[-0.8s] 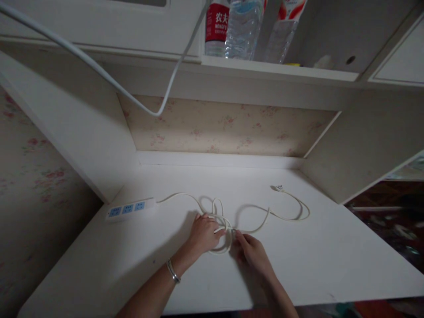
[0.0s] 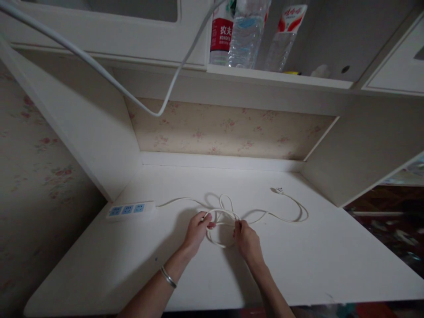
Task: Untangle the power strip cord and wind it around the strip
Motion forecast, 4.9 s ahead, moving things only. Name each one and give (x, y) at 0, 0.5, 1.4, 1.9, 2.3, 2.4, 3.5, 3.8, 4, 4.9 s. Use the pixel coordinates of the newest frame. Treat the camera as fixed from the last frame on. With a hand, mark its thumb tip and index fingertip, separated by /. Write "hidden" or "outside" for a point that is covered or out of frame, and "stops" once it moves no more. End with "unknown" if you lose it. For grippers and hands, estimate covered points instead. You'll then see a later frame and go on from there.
white power strip with cord: (131, 209) (130, 212) (140, 212) stops
left hand: (212, 214)/(213, 220) (211, 224)/(216, 227) (185, 223)/(192, 223) (177, 237)/(178, 234) (206, 217)/(199, 223) (223, 218)/(218, 224) (209, 225)/(222, 223) (206, 228)/(215, 229) (204, 225)/(210, 227) (200, 213)/(204, 218)
right hand: (237, 223)/(235, 228) (245, 221)/(243, 223) (249, 217)/(246, 219) (249, 217)/(247, 216) (249, 216)/(246, 215) (249, 215)/(246, 215) (249, 206)/(246, 204) stops

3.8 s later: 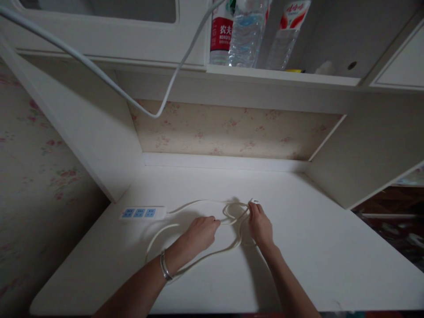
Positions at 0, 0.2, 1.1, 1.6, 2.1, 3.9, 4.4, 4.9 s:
left hand: (208, 230)/(217, 231) (205, 226)/(212, 229) (201, 215)/(205, 220) (203, 187)/(203, 195) (234, 183)/(235, 181) (242, 239)/(244, 234) (224, 230)/(224, 229) (208, 223)/(209, 224)
right hand: (251, 210)/(248, 206) (252, 210)/(249, 206) (253, 207)/(250, 208) (243, 212)/(240, 208) (202, 228)/(197, 222) unknown

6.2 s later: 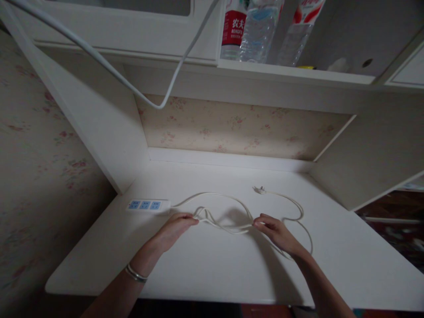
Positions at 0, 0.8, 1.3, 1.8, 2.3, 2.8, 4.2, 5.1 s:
white power strip with cord: (148, 206) (148, 206) (148, 206) (148, 206) (138, 208) (135, 208) (176, 228) (188, 226)
left hand: (198, 223)/(196, 223) (202, 224)/(213, 223) (233, 235)/(244, 229) (233, 204)/(234, 197) (201, 192)/(203, 190) (182, 191)/(186, 187) (174, 243)/(181, 217) (187, 237)/(195, 210)
right hand: (257, 225)/(255, 230) (275, 204)/(274, 206) (308, 205)/(303, 212) unknown

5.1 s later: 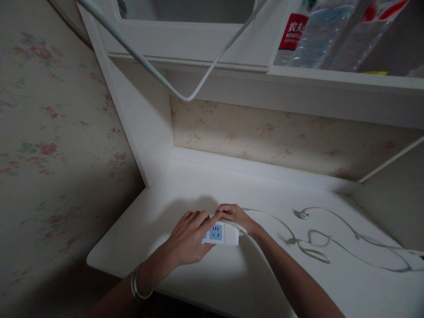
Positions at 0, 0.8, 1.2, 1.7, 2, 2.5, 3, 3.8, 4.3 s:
white power strip with cord: (213, 232) (216, 218) (234, 241) (248, 262) (237, 230) (235, 217) (247, 250) (248, 237) (219, 196)
left hand: (212, 244)/(222, 216) (207, 225)/(217, 208) (227, 244)/(239, 229) (244, 275)/(251, 254) (233, 242)/(235, 211) (230, 226)/(232, 205) (245, 253)/(249, 237) (248, 253)/(248, 219) (223, 205)/(219, 192)
right hand: (217, 215)/(217, 220) (236, 248)/(234, 246) (238, 253)/(244, 239) (239, 201)/(240, 224) (242, 229)/(240, 243) (244, 259)/(246, 262) (246, 245)/(255, 243) (241, 206)/(235, 222) (241, 230)/(235, 224)

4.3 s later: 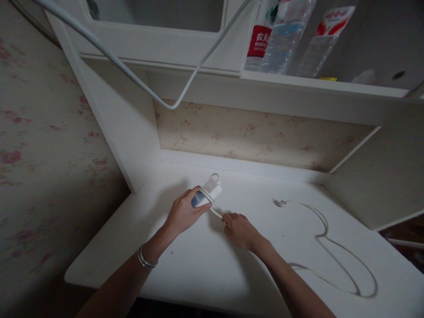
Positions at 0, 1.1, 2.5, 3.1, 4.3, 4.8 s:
white power strip with cord: (205, 195) (194, 197) (232, 235) (223, 207) (221, 225) (235, 257)
left hand: (208, 204)/(204, 192) (195, 205)/(190, 192) (235, 276)/(224, 218) (229, 219)/(218, 208) (216, 237)/(221, 217) (232, 271)/(232, 247)
right hand: (228, 226)/(222, 221) (233, 233)/(225, 232) (244, 212)/(242, 215) (236, 237)/(233, 236) (231, 242)/(236, 239) (235, 255)/(236, 247)

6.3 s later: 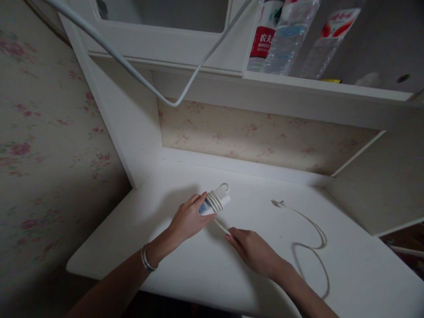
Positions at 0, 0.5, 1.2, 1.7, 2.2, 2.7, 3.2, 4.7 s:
white power strip with cord: (213, 202) (218, 213) (234, 260) (228, 233) (218, 214) (243, 260) (219, 201) (230, 218)
left hand: (214, 215)/(210, 194) (213, 225)/(213, 214) (229, 285)/(228, 250) (219, 244)/(220, 228) (211, 224)/(211, 211) (234, 282)/(232, 250) (218, 215)/(211, 204) (216, 228)/(218, 216)
right hand: (228, 236)/(232, 244) (230, 239)/(232, 240) (235, 246)/(237, 234) unknown

